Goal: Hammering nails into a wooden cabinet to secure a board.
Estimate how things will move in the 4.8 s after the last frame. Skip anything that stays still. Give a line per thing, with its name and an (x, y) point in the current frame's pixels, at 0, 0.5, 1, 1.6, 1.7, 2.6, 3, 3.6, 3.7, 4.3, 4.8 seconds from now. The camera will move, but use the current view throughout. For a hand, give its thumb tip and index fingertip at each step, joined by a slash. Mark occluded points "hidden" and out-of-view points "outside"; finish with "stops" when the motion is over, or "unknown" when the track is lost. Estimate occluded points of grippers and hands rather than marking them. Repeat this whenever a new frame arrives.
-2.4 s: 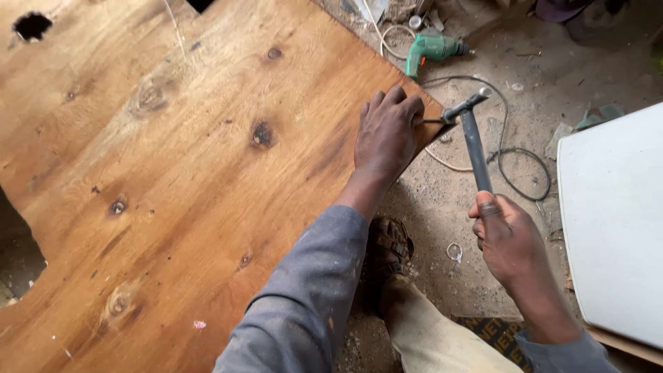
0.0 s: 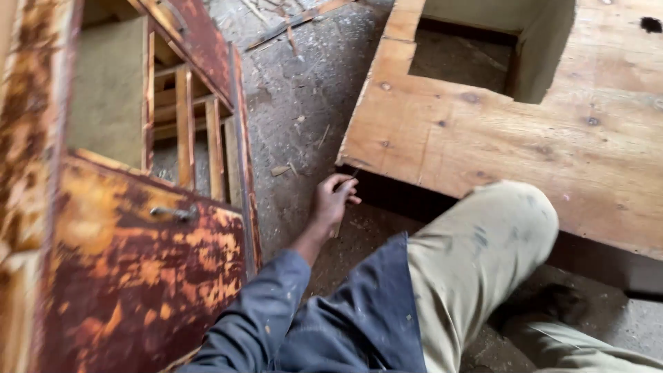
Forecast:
metal hammer: hidden (533, 190) (414, 154) (352, 167) (349, 169) (337, 172) (334, 172) (332, 171) (333, 171) (336, 172) (350, 166)
long steel nail: (350, 178) (306, 163) (327, 157) stops
left hand: (353, 184)/(353, 183) (295, 176)/(301, 173) (317, 158)/(320, 157) (319, 159)/(321, 159) stops

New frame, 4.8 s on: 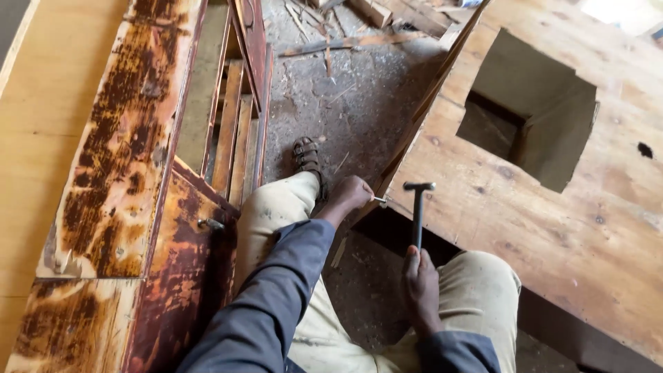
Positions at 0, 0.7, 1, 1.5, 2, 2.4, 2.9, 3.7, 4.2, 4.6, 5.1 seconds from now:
metal hammer: (417, 219) (437, 215) (457, 192) (434, 192) (424, 192) (415, 186) (423, 188) (454, 179) (473, 150) (467, 143) (446, 146)
long steel nail: (378, 199) (381, 177) (395, 169) (395, 169) (392, 171) (393, 170) (392, 165) (398, 152) (430, 126) (412, 139) (411, 142)
left hand: (369, 200)/(372, 201) (373, 177)/(376, 178) (389, 167)/(393, 168) (388, 172)/(391, 169) (384, 169)/(390, 170) (382, 169)/(390, 169) (381, 164)/(390, 167) (390, 150)/(393, 156) (422, 126)/(423, 124) (404, 138)/(410, 138) (402, 140)/(412, 140)
right hand: (413, 252)/(408, 272) (431, 241)/(416, 258) (451, 219)/(437, 237) (431, 215)/(420, 231) (423, 214)/(417, 232) (415, 212)/(408, 231) (419, 213)/(414, 232) (446, 203)/(437, 222) (470, 176)/(459, 189) (463, 166)/(455, 178) (446, 166)/(439, 182)

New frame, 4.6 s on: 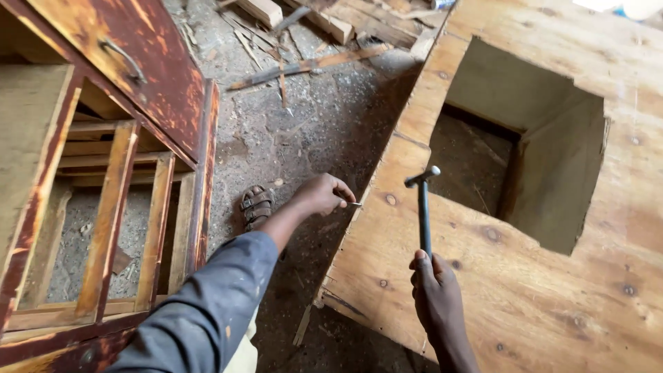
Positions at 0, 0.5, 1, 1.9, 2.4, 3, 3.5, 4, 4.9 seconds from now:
metal hammer: (424, 217) (393, 223) (379, 227) (389, 234) (400, 228) (384, 239) (393, 239) (393, 242) (431, 221)
long steel nail: (355, 204) (354, 209) (353, 208) (354, 209) (355, 212) (357, 209) (357, 209) (355, 209) (365, 184)
left hand: (344, 204)/(353, 202) (342, 206)/(355, 207) (342, 205)/(353, 207) (338, 204)/(354, 208) (333, 209)/(354, 210) (346, 209)/(353, 207) (345, 206)/(353, 206) (345, 205)/(353, 205) (357, 184)/(361, 186)
right hand: (419, 251)/(410, 271) (394, 255)/(385, 278) (380, 259)/(374, 285) (378, 269)/(367, 291) (382, 274)/(371, 291) (379, 282)/(380, 294) (386, 281)/(380, 290) (388, 274)/(381, 291) (420, 253)/(409, 276)

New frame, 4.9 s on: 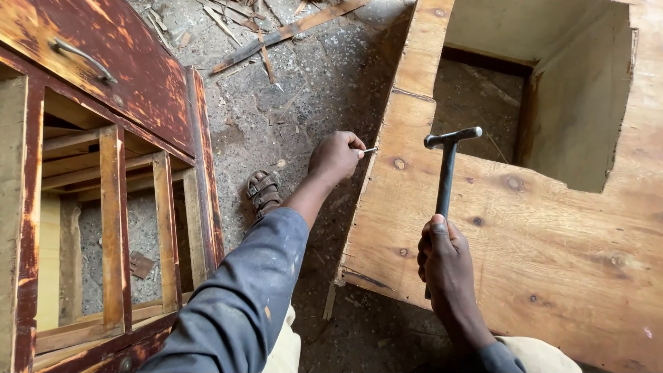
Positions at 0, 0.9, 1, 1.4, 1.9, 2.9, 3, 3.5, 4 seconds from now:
metal hammer: (445, 180) (490, 229) (515, 273) outside outside outside outside outside outside
long steel nail: (369, 150) (334, 229) (332, 250) (381, 314) (382, 291) (398, 322) (398, 324) (405, 330) (443, 232)
left hand: (360, 153)/(365, 154) (342, 244)/(349, 237) (337, 260)/(351, 264) (397, 319)/(398, 324) (383, 288)/(382, 274) (402, 312)/(402, 299) (401, 315)/(406, 301) (410, 328)/(412, 307) (444, 241)/(448, 239)
right hand: (438, 216)/(429, 242) (474, 263)/(472, 295) (494, 311)/(492, 347) outside (659, 360)/(649, 366) outside outside outside (623, 263)/(603, 250)

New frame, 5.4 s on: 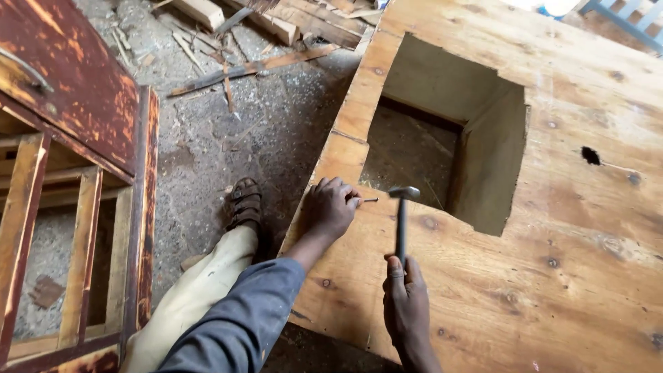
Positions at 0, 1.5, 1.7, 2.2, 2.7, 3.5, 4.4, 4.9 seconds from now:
metal hammer: (401, 229) (415, 226) (429, 206) (404, 218) (407, 228) (513, 247) (469, 252) (480, 246)
long steel nail: (369, 200) (369, 201) (367, 200) (369, 201) (371, 201) (426, 223) (433, 224) (433, 221)
left hand: (360, 200)/(357, 203) (357, 199)/(353, 200) (354, 198)/(354, 202) (359, 200)/(358, 202) (359, 196)/(356, 199) (415, 219)/(414, 219) (425, 221)/(423, 220) (422, 221)/(421, 220)
right hand: (397, 259)/(384, 257) (409, 258)/(399, 254) (420, 249)/(410, 233) (400, 254)/(391, 244) (406, 256)/(396, 249) (510, 280)/(495, 265) (469, 285)/(456, 273) (472, 289)/(461, 275)

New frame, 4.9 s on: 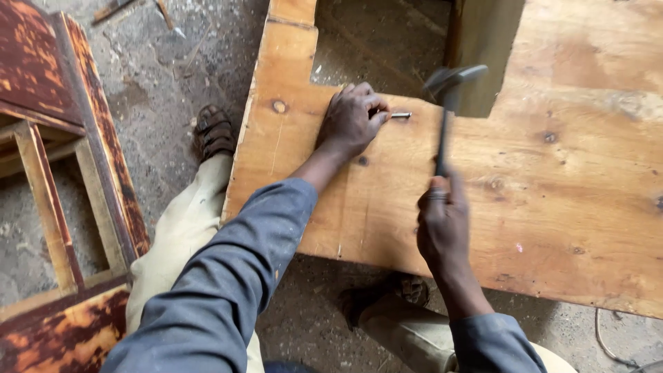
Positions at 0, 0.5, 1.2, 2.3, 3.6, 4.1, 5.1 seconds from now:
metal hammer: (445, 133) (454, 146) outside (525, 171) (647, 213) (652, 214) (627, 196)
long steel nail: (400, 115) (398, 120) (462, 147) (477, 138) (475, 138) (468, 126) (560, 149)
left hand: (387, 118)/(385, 117) (384, 115)/(380, 116) (445, 144)/(445, 145) (467, 137)/(464, 138) (465, 134)/(458, 133) (462, 127)/(451, 128) (548, 148)/(544, 146)
right hand: (436, 184)/(426, 171) (447, 183)/(430, 195) (635, 177)/(601, 186) (518, 211)/(499, 220) (621, 237)/(586, 236) (620, 239)/(585, 236) (605, 228)/(572, 230)

